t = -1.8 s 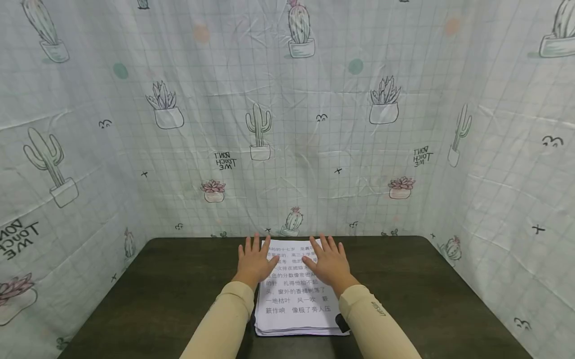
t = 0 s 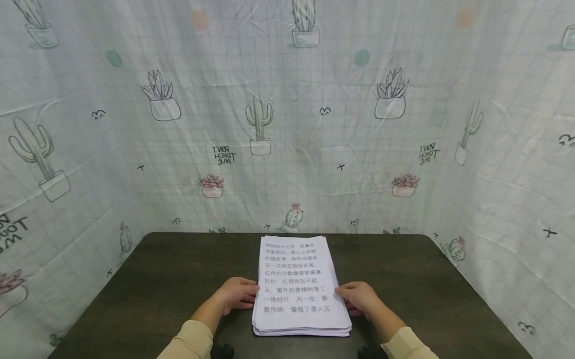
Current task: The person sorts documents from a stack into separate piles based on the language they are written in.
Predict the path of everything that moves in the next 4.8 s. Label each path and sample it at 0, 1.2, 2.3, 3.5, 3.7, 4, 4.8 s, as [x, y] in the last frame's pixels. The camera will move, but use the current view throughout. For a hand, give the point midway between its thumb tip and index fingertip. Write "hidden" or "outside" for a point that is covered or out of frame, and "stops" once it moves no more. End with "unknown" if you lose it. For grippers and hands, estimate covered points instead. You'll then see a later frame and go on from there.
sheet with Chinese text: [297, 280] [296, 279] [299, 257] [354, 258] [362, 260] [371, 262] [376, 277]
left hand: [268, 286] [266, 292] [274, 270] [328, 270] [335, 271] [345, 274] [353, 278]
right hand: [346, 290] [345, 299] [348, 279] [408, 280] [416, 283] [426, 286] [435, 292]

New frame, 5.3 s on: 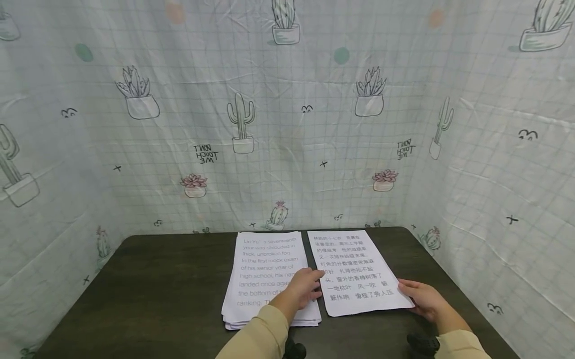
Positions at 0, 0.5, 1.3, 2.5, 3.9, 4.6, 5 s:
sheet with English text: [270, 272] [270, 272] [270, 272] [270, 274] [272, 274] [264, 257] [233, 252]
left hand: [327, 270] [320, 263] [232, 261] [243, 288] [243, 279] [236, 270] [207, 269]
right hand: [406, 281] [403, 270] [329, 260] [318, 284] [320, 282] [312, 268] [284, 266]

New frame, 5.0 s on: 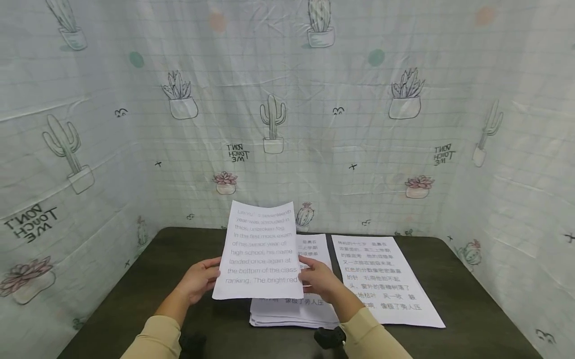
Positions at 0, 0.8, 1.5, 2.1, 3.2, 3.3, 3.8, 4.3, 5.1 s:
sheet with English text: [260, 249] [221, 255] [211, 269] stops
left hand: [234, 264] [193, 267] [181, 274] [178, 268] [252, 263] [255, 265] [269, 274] [266, 283] [267, 285]
right hand: [308, 267] [267, 272] [249, 278] [250, 276] [305, 270] [311, 271] [342, 280] [346, 288] [342, 289]

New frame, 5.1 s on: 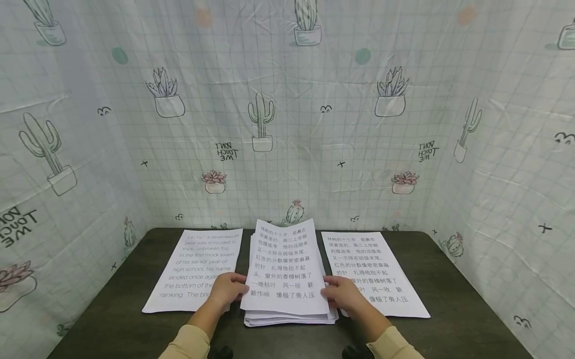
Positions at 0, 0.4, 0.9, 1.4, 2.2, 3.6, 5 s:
sheet with Chinese text: [286, 264] [288, 256] [308, 248] [346, 252] [370, 263] [369, 272] [369, 272]
left hand: [258, 283] [261, 273] [281, 273] [318, 275] [346, 284] [339, 277] [255, 269]
right hand: [332, 284] [335, 278] [358, 273] [399, 277] [426, 285] [423, 275] [342, 271]

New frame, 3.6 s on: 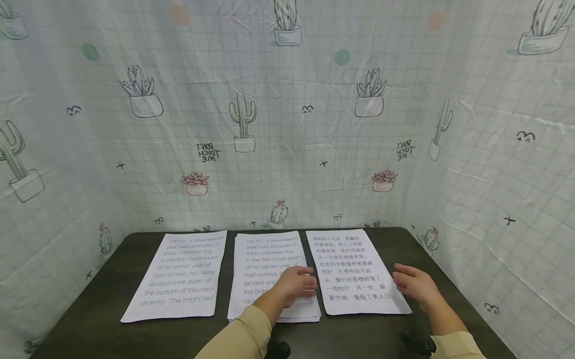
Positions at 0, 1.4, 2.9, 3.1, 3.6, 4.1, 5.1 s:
sheet with English text: [270, 271] [270, 271] [268, 272] [268, 269] [271, 256] [265, 250] [196, 258]
left hand: [323, 275] [240, 271] [244, 286] [243, 285] [247, 276] [240, 274] [164, 280]
right hand: [403, 269] [326, 268] [320, 282] [320, 282] [321, 277] [315, 271] [246, 278]

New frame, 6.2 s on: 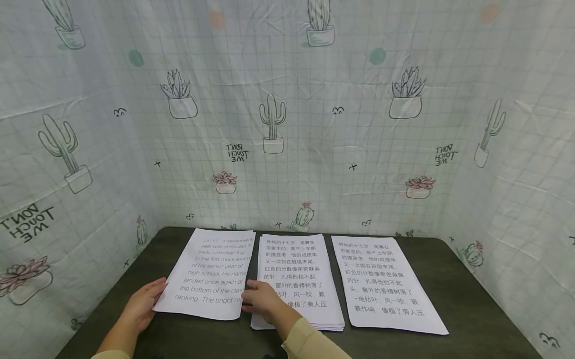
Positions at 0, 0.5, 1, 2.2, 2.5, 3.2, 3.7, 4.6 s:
sheet with Chinese text: [296, 276] [296, 276] [296, 276] [296, 276] [296, 276] [297, 278] [297, 276] [299, 256]
left hand: [178, 278] [181, 272] [228, 266] [268, 274] [270, 275] [271, 281] [271, 286] [273, 272]
right hand: [255, 287] [267, 278] [291, 277] [346, 281] [352, 278] [345, 292] [345, 292] [348, 281]

